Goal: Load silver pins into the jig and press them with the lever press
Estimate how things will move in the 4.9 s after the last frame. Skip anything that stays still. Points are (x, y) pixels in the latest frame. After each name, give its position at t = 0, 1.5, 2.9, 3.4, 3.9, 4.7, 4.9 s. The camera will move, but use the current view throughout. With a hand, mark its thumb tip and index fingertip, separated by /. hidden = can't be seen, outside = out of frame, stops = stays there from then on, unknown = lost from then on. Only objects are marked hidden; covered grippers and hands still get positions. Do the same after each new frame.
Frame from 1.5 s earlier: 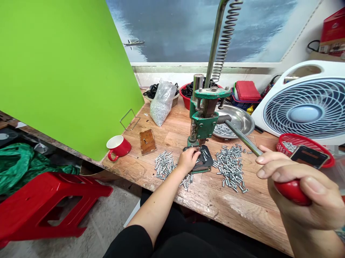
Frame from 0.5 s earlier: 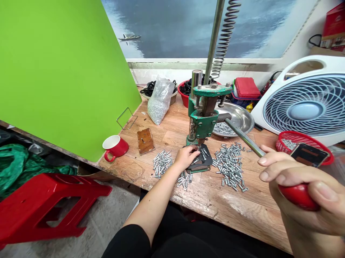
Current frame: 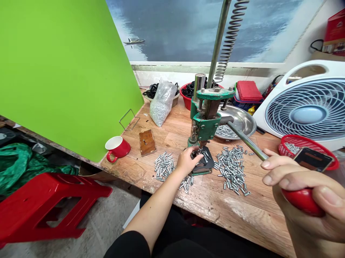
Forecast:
metal press lever with red knob: (260, 154) (262, 152) (261, 154) (262, 154) (263, 154) (276, 83) (274, 83)
right hand: (317, 195)/(290, 193) (317, 187)/(294, 191) (317, 193)/(282, 187) unknown

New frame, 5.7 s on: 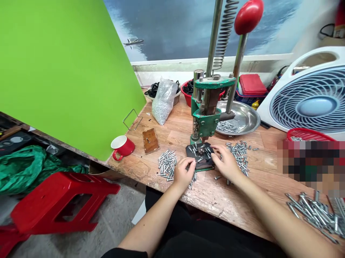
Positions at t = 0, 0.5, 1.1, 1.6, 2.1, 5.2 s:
small silver pin: (218, 177) (218, 177) (218, 177) (216, 178) (215, 156) hidden
left hand: (194, 163)/(196, 162) (193, 170)/(195, 168) (194, 170)/(196, 169) (194, 170)/(196, 168) (201, 150)/(202, 149) (202, 151)/(202, 148)
right hand: (213, 154)/(211, 147) (202, 154)/(199, 148) (202, 154)/(199, 148) (219, 177)/(215, 175) (217, 160)/(213, 156) unknown

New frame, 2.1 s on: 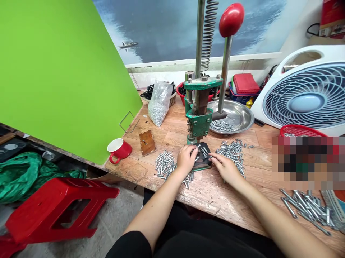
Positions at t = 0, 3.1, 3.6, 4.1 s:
metal press lever with red knob: (226, 57) hidden hidden (255, 110)

